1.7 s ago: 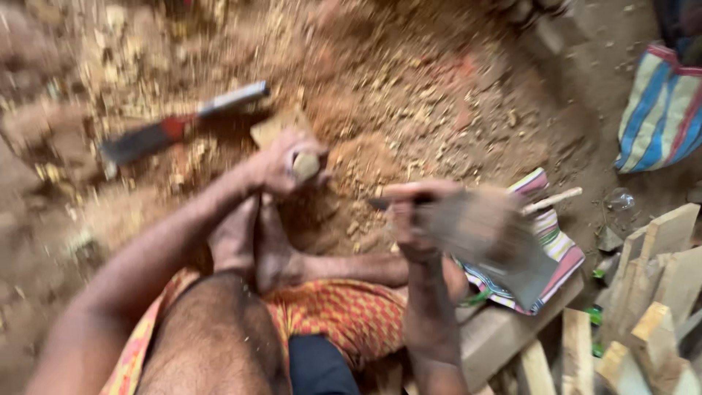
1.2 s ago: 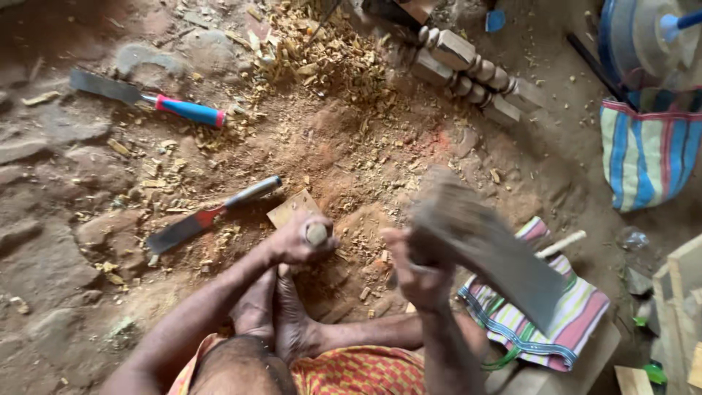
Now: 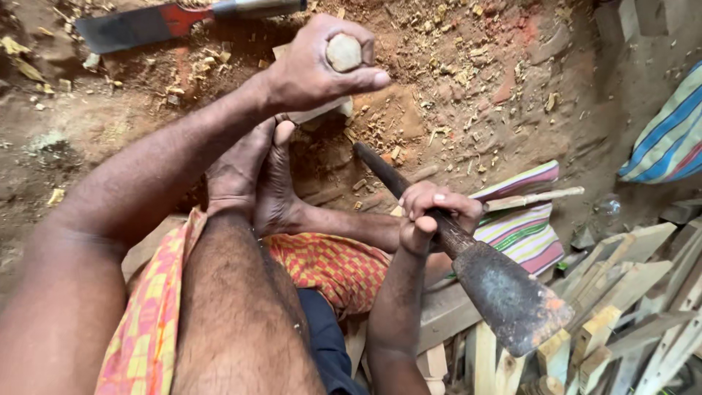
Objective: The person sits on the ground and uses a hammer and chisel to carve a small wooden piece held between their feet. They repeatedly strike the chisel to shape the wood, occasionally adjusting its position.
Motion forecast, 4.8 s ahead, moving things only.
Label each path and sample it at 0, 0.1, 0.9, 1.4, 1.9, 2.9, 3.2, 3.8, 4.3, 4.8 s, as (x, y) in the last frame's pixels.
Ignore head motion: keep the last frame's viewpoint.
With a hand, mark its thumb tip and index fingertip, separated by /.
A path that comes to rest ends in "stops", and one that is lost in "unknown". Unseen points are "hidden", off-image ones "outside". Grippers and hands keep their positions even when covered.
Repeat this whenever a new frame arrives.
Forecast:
narrow chisel with wooden handle: (342, 54) (341, 49) (334, 108) (307, 57) (346, 153) (344, 146) (353, 117) (340, 115) (326, 112) (343, 150)
iron adze hammer with dark handle: (474, 258) (473, 258) (433, 169) (478, 245) (496, 268) (468, 259) (472, 207) (385, 151) (475, 230) (492, 245)
left hand: (389, 84)/(357, 78) (385, 83)/(352, 78) (342, 116)/(355, 97) (366, 109)/(345, 107) (389, 202)/(384, 178) (383, 183)/(379, 170) (370, 134)/(361, 128) (313, 120)/(335, 107) (367, 126)/(343, 125) (380, 182)/(369, 173)
right hand: (424, 224)/(447, 199) (423, 233)/(445, 199) (397, 160)/(407, 148) (439, 196)/(454, 193) (458, 219)/(469, 216) (426, 216)/(444, 208) (414, 169)/(436, 171) (373, 153)/(385, 145) (432, 193)/(458, 188) (457, 212)/(480, 208)

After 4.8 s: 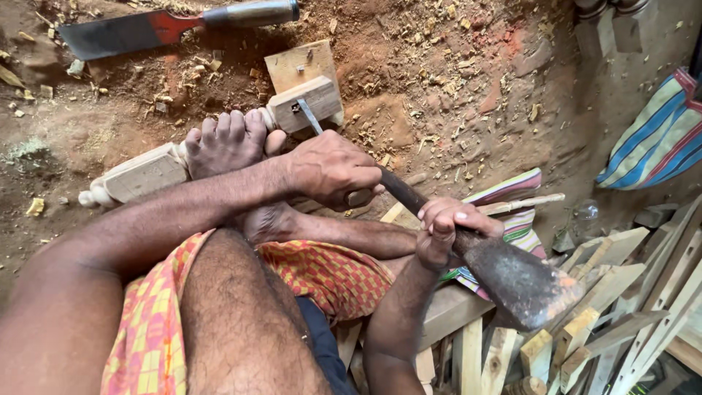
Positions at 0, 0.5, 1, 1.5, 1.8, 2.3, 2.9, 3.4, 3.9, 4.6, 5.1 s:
narrow chisel with wooden handle: (335, 159) (333, 155) (335, 121) (337, 86) (338, 63) (341, 151) (344, 143) (344, 111) (332, 123) (357, 138) (345, 146)
iron adze hammer with dark handle: (480, 255) (476, 262) (387, 193) (365, 185) (462, 232) (480, 250) (478, 243) (432, 216) (407, 174) (486, 228) (490, 252)
left hand: (371, 191)/(360, 182) (378, 187)/(364, 179) (350, 161)/(360, 133) (309, 173)/(334, 139) (361, 117)/(358, 112) (388, 182)/(369, 173) (389, 167)/(369, 159) (372, 118)/(348, 122) (360, 138)/(368, 120) (392, 134)/(380, 137) (393, 171)/(373, 164)
right hand: (446, 222)/(468, 218) (442, 236)/(464, 227) (384, 187)/(400, 185) (369, 172)/(380, 172) (421, 193)/(444, 199) (454, 215)/(477, 221) (442, 209)/(467, 213) (384, 173)/(397, 172) (388, 166)/(394, 164) (452, 191)/(480, 198) (461, 214)/(486, 222)

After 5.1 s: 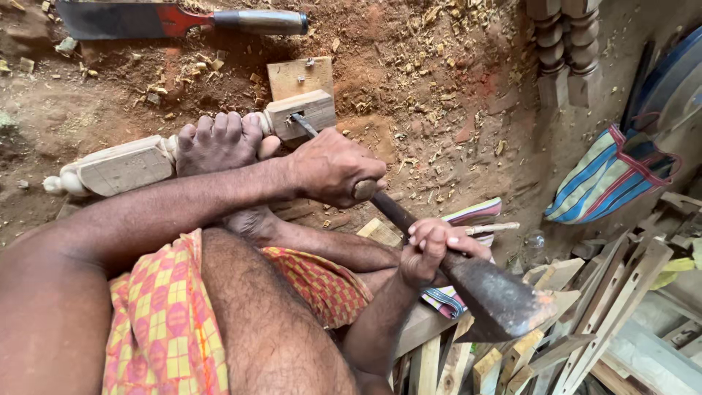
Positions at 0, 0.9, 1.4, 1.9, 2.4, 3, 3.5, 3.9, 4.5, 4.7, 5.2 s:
narrow chisel with wooden handle: (335, 158) (339, 134) (341, 123) (327, 94) (291, 61) (248, 67) (235, 71) (244, 70) (240, 59) (262, 67) (320, 93)
iron adze hammer with dark handle: (463, 269) (414, 196) (408, 205) (451, 228) (447, 240) (428, 249) (425, 245) (437, 243) (448, 259) (465, 276) (483, 273)
left hand: (378, 186)/(360, 178) (361, 144)/(373, 141) (339, 150)/(339, 148) (357, 116)/(325, 107) (336, 91)/(311, 87) (270, 103)/(264, 72) (275, 108)/(260, 81) (278, 100)/(276, 86) (288, 87)/(284, 83) (309, 89)/(307, 82) (363, 128)/(335, 106)
right hand: (440, 232)/(461, 241) (379, 184)/(385, 181) (369, 177)/(376, 177) (427, 200)/(445, 206) (430, 206)/(449, 216) (402, 211)/(416, 220) (400, 210)/(415, 218) (418, 214)/(437, 220) (434, 223)/(448, 231) (444, 245)/(459, 249) (461, 237)/(474, 245)

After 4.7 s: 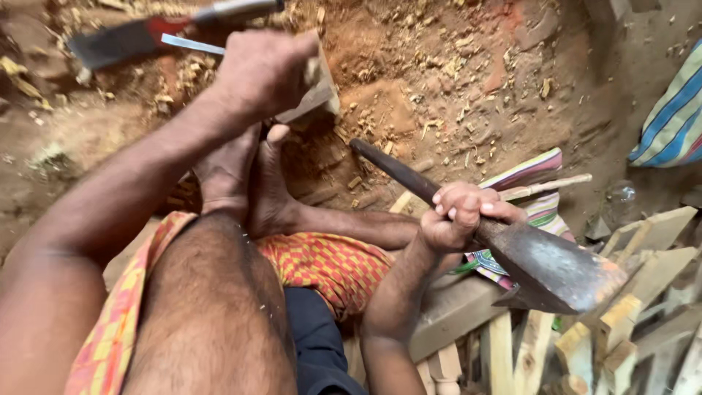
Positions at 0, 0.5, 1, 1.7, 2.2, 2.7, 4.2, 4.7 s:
narrow chisel with wooden handle: (258, 58) (297, 64) (294, 74) (292, 76) (260, 94) (305, 88) (270, 101) (289, 76)
iron adze hammer with dark handle: (502, 237) (522, 230) (506, 241) (510, 241) (503, 244) (494, 250) (442, 246) (525, 235)
left hand: (308, 69)/(305, 62) (347, 90)/(319, 75) (338, 93)/(315, 88) (338, 97)/(313, 92) (300, 107)/(288, 107) (339, 103)/(316, 101) (321, 114)/(293, 111) (332, 92)/(310, 97)
right hand: (473, 205)/(493, 207) (490, 192)/(509, 200) (474, 203)/(498, 207) (482, 202)/(503, 208) (472, 206)/(494, 211) (464, 212)/(485, 219) (399, 233)/(425, 225) (495, 195)/(514, 207)

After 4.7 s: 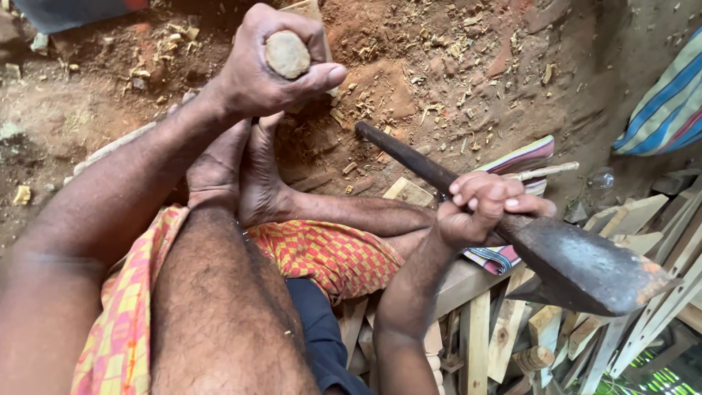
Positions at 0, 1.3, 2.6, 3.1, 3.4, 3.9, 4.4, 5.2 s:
narrow chisel with wooden handle: (286, 55) (302, 20) hidden (302, 82) (286, 39) (296, 31) (320, 92) (222, 132)
iron adze hammer with dark handle: (524, 234) (466, 193) (390, 135) (455, 208) (478, 227) (501, 239) (510, 219) (468, 214)
left hand: (335, 75)/(308, 80) (355, 44)/(337, 29) (325, 106)/(316, 97) (344, 91)/(329, 78) (340, 64)/(313, 59) (346, 76)/(312, 58) (340, 120)/(325, 116) (248, 169)/(235, 163)
right hand: (498, 192)/(515, 204) (426, 191)/(426, 165) (386, 135)/(411, 127) (414, 156)/(443, 160) (439, 191)/(469, 191) (468, 201)/(491, 207) (482, 170)/(506, 182) (419, 167)/(445, 171)

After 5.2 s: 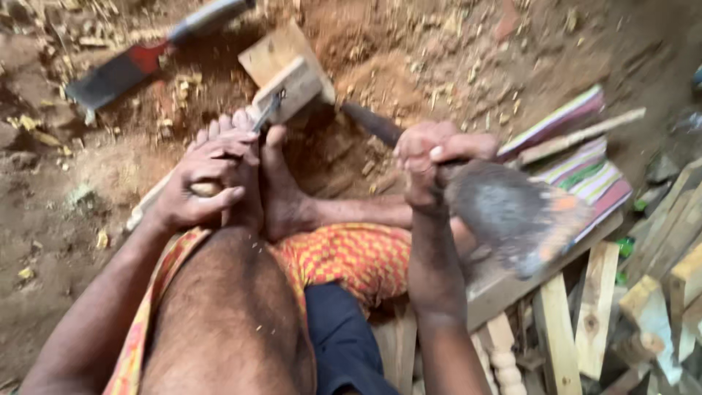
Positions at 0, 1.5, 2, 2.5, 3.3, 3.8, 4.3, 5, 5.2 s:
narrow chisel with wooden handle: (230, 157) (328, 56) (357, 82) (348, 73) (331, 95) (337, 88) (319, 107) (313, 137) (369, 52)
iron adze hammer with dark handle: (477, 189) (524, 193) (524, 194) (546, 142) (468, 135) (447, 108) (476, 102) (446, 117) (562, 111)
left hand: (259, 185)/(247, 182) (376, 90)/(345, 74) (385, 107)/(355, 95) (374, 90)/(363, 77) (360, 114)/(346, 105) (362, 104)/(345, 102) (355, 104)/(350, 101) (354, 145)/(360, 131) (385, 54)/(370, 69)
right hand: (414, 150)/(445, 150) (485, 152)/(508, 160) (473, 151)/(495, 153) (469, 119)/(488, 94) (421, 162)/(429, 146) (400, 153)/(416, 136) (422, 146)/(436, 124) (402, 161)/(418, 146) (474, 143)/(495, 130)

